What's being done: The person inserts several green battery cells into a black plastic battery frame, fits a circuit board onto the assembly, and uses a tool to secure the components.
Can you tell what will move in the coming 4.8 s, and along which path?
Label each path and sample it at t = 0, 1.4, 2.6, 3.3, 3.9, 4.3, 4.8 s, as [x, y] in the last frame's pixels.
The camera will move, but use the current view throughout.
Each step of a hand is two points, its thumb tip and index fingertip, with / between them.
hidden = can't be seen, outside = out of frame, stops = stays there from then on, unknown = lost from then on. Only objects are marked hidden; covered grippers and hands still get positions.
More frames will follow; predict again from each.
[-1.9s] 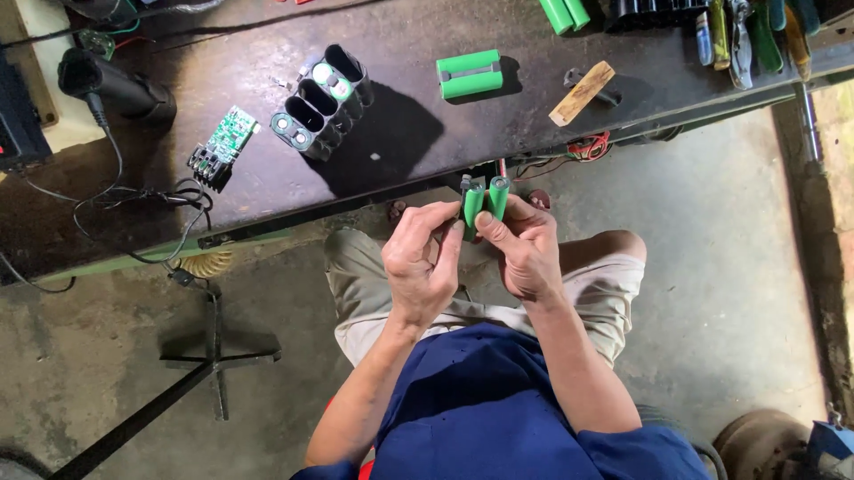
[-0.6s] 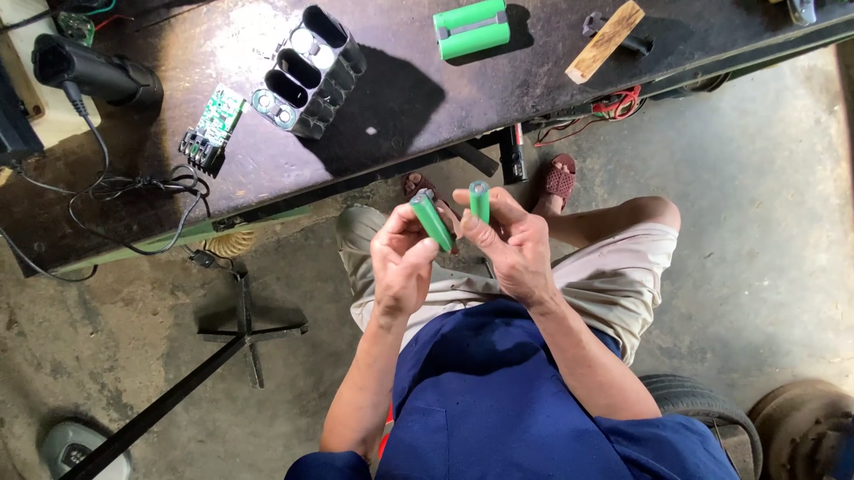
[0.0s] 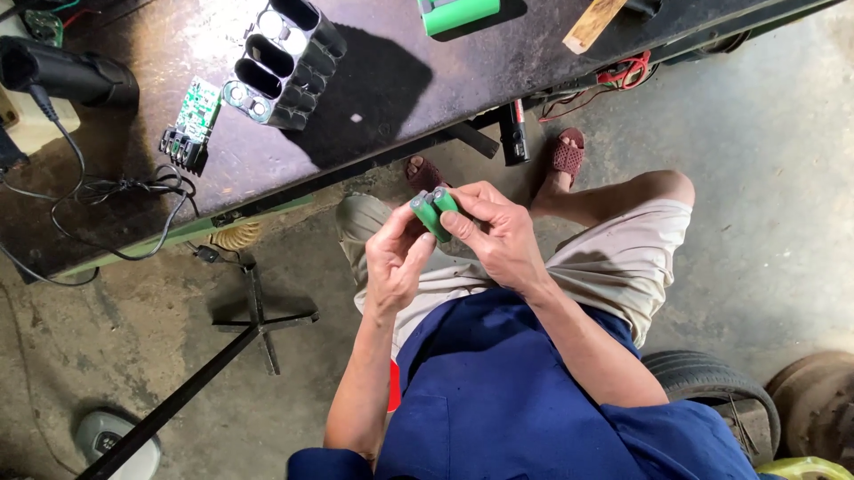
pair of green battery cells: [435, 212] [427, 212] [349, 163] [276, 0] [275, 17] [288, 14] [310, 14]
black plastic battery frame: [283, 64] [283, 64] [283, 64] [289, 48] [301, 54] [305, 56] [306, 61]
left hand: [429, 234]/[431, 199] [430, 239]/[426, 194] [355, 187]/[325, 130] [317, 49]/outside [306, 36]/outside [305, 39]/outside [311, 44]/outside
right hand: [441, 218]/[439, 194] [434, 228]/[439, 203] [334, 175]/[316, 141] outside outside outside outside

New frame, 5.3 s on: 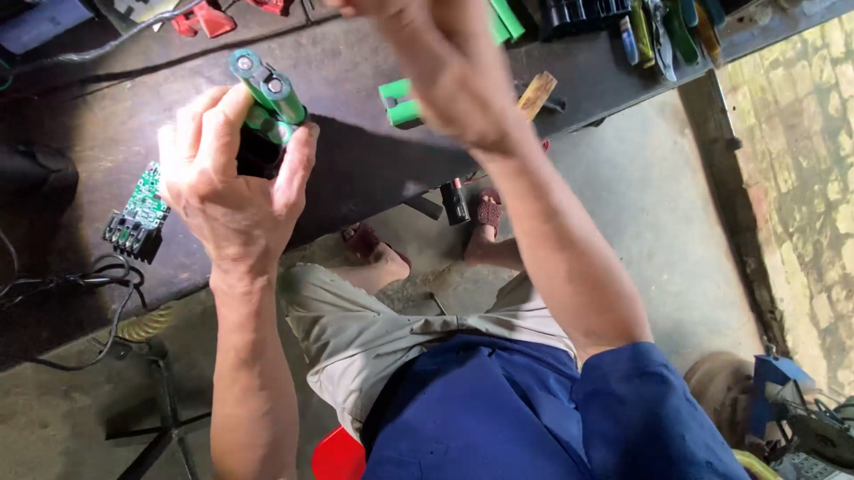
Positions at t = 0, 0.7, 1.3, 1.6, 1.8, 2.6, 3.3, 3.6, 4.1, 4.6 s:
pair of green battery cells with spacer: [400, 104] [430, 93] [416, 91] [402, 88] [399, 84] [393, 108] [393, 108] [393, 108] hidden hidden
green battery cell: [496, 24] [496, 24] [496, 24] outside outside [432, 99] [418, 265] [405, 291] [410, 305] [409, 317]
green battery cell: [510, 19] [510, 19] [510, 19] [503, 21] [499, 22] [477, 31] [434, 242] [419, 280] [424, 294] [421, 303]
dark plastic cell spacer: [536, 85] [535, 67] [574, 22] [460, 8] [460, 2] [473, 59] [450, 240] [442, 271] [433, 281] [432, 297]
black plastic battery frame: [264, 141] [264, 165] stops
small wooden block: [535, 96] [515, 74] [502, 99] [502, 99] [502, 99] [502, 99] [502, 99] [502, 99] hidden hidden
left hand: [312, 126]/[244, 84] [430, 116]/[414, 73] [427, 112]/[395, 91] [417, 105]/[381, 89] [418, 103]/[375, 76] [454, 145]/[435, 102] [434, 270]/[423, 235] [430, 293]/[419, 266] [433, 307]/[422, 282] [431, 319]/[423, 296]

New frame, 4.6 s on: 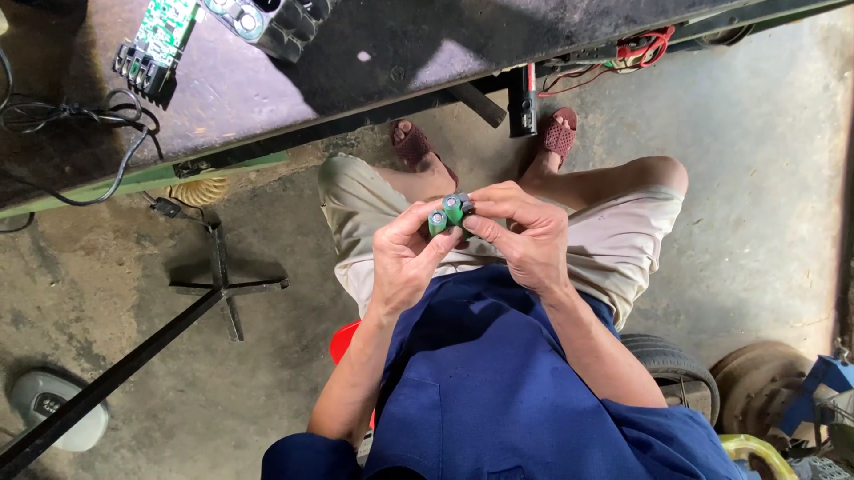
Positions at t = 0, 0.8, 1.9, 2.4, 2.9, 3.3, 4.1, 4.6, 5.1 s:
green battery cell: [438, 223] [437, 230] [436, 231] [443, 236] [427, 237] [437, 237] [445, 245] stops
green battery cell: [454, 209] [455, 222] [451, 227] [456, 232] [524, 207] [481, 233] [463, 242] stops
dark plastic cell spacer: [467, 204] [466, 222] [459, 222] [447, 233] [436, 243] [448, 239] [453, 244] stops
left hand: [461, 230]/[457, 202] [451, 231]/[458, 206] [452, 242]/[456, 222] [450, 245]/[458, 226] [434, 252]/[432, 208] [442, 249]/[439, 204] [451, 246]/[452, 206] [449, 240]/[452, 212] [462, 260]/[454, 230]
right hand: [461, 220]/[467, 206] [461, 230]/[469, 207] [452, 238]/[450, 205] [432, 250]/[436, 214] [525, 195]/[538, 155] [473, 212]/[480, 195] [458, 236]/[459, 209] [456, 233]/[461, 214] [461, 254]/[464, 221]

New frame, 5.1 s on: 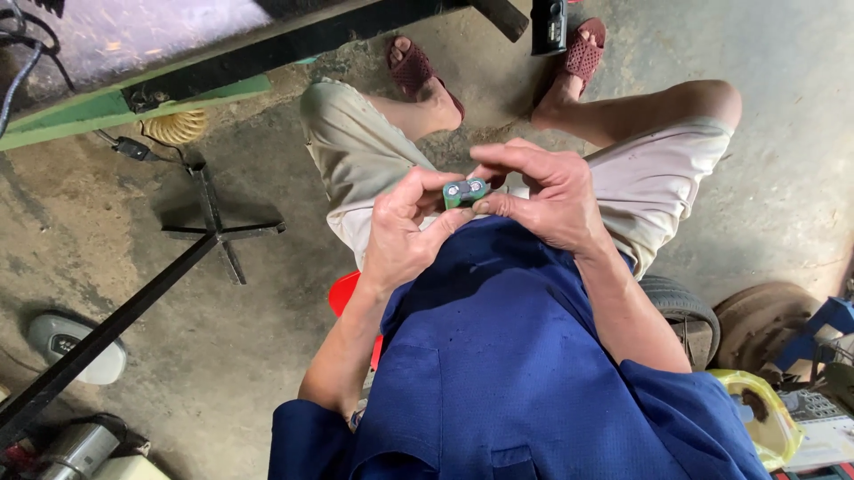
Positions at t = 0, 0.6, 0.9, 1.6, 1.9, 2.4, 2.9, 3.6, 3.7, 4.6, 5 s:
green battery cell: [454, 195] [447, 197] [447, 198] [440, 196] [440, 196] [439, 187] [435, 171] [381, 147] [369, 148] [359, 129] [360, 137]
green battery cell: [475, 189] [467, 194] [467, 197] [460, 197] [463, 195] [466, 185] [458, 171] [401, 147] [387, 141] [383, 159] [382, 160]
dark plastic cell spacer: [464, 189] [457, 195] [457, 197] [449, 195] [451, 195] [451, 188] [446, 160] [394, 155] [381, 153] [370, 142] [371, 145]
left hand: [470, 212]/[462, 174] [460, 195]/[455, 170] [461, 198]/[456, 169] [453, 194]/[450, 162] [458, 192]/[451, 159] [457, 185]/[447, 156] [458, 184]/[444, 155] [381, 156]/[387, 117] [367, 152]/[372, 112] [356, 202]/[293, 128] [363, 198]/[284, 116]
right hand: [470, 204]/[474, 163] [459, 176]/[466, 159] [456, 177]/[470, 159] [464, 186]/[465, 159] [464, 180]/[469, 156] [460, 170]/[468, 147] [453, 163]/[461, 136] [373, 174]/[397, 110] [357, 166]/[378, 99] [420, 158]/[410, 64] [420, 167]/[402, 90]

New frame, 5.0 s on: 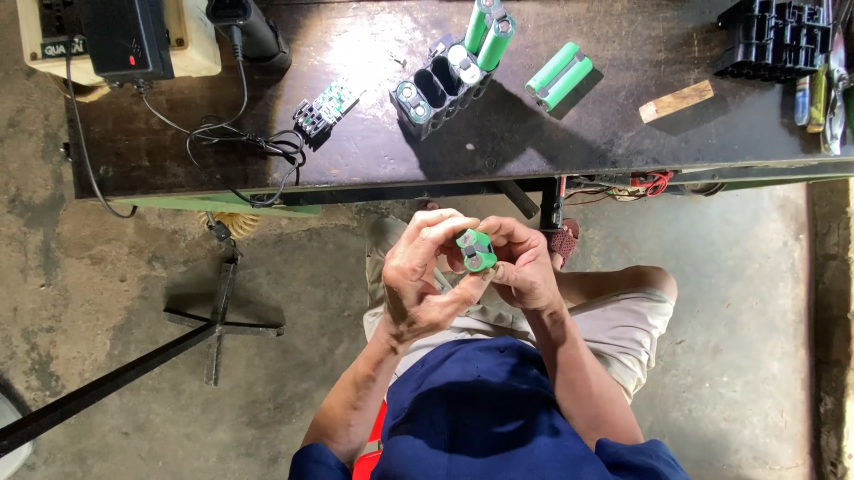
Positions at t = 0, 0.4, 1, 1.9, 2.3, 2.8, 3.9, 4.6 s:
pair of green battery cells: [488, 35] [488, 35] [488, 35] [495, 34] outside outside outside outside
green battery cell: [471, 244] [464, 236] [427, 41] [403, 107] [377, 67] [366, 32] outside [379, 24]
green battery cell: [480, 259] [471, 254] [425, 62] [398, 123] [367, 81] [355, 45] outside [377, 35]
dark plastic cell spacer: [476, 249] [468, 244] [426, 50] [400, 115] [371, 74] [361, 39] outside hidden
black plastic battery frame: [440, 89] [440, 89] [440, 89] [453, 109] [446, 71] [453, 69] [475, 18] outside
left hand: [489, 267]/[471, 219] [481, 261]/[466, 212] [430, 60]/[406, 10] [383, 110]/[387, 100] [344, 53]/[374, 74] [332, 20]/[359, 35] outside [359, 12]/[362, 22]
right hand: [489, 273]/[480, 229] [470, 267]/[466, 219] [500, 130]/[533, 72] [432, 121]/[512, 27] [407, 80]/outside [429, 96]/outside outside/[447, 57] [443, 40]/outside

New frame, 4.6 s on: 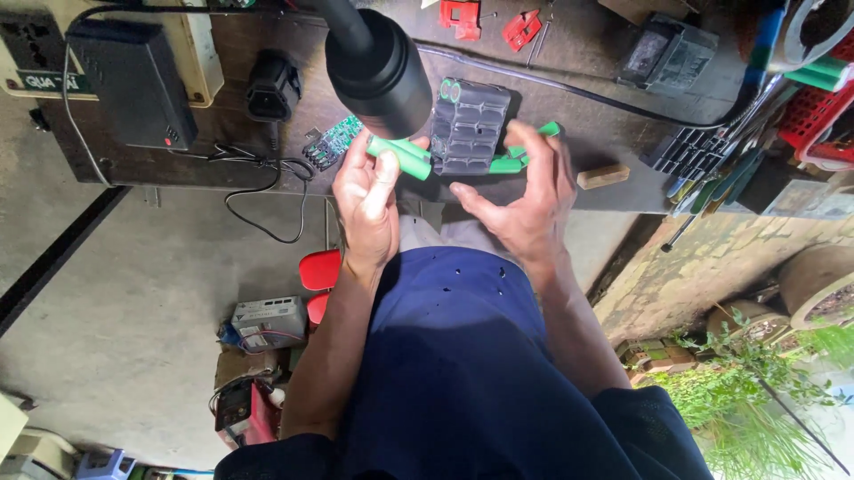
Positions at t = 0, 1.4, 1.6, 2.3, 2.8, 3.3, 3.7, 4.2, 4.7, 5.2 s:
green battery cell: [403, 149] [441, 212] [449, 223] [441, 197] [444, 202] [455, 212] [455, 213] [447, 218] [456, 226] [436, 270]
green battery cell: [400, 163] [449, 230] [461, 240] [438, 212] [441, 215] [452, 228] [451, 223] [443, 227] [452, 237] [437, 285]
dark plastic cell spacer: hidden [446, 219] [455, 231] [441, 203] [444, 208] [455, 218] [455, 217] [449, 237] [443, 257] [437, 277]
black plastic battery frame: [468, 128] [486, 207] [484, 209] [478, 215] [475, 225] [485, 226] [474, 236] [460, 243] [480, 250] [473, 282]
left hand: [390, 152]/[385, 118] [466, 246]/[430, 194] [481, 254]/[436, 205] [450, 218]/[419, 171] [451, 223]/[423, 176] [464, 235]/[430, 188] [458, 228]/[430, 188] [454, 225]/[432, 192] [462, 238]/[443, 201] [433, 205]/[485, 240]
right hand: [451, 186]/[508, 129] [461, 208]/[505, 189] [462, 241]/[509, 189] [449, 209]/[502, 190] [448, 218]/[497, 198] [464, 224]/[505, 201] [441, 242]/[496, 203] [433, 246]/[478, 208] [477, 241]/[495, 212] [464, 287]/[468, 244]

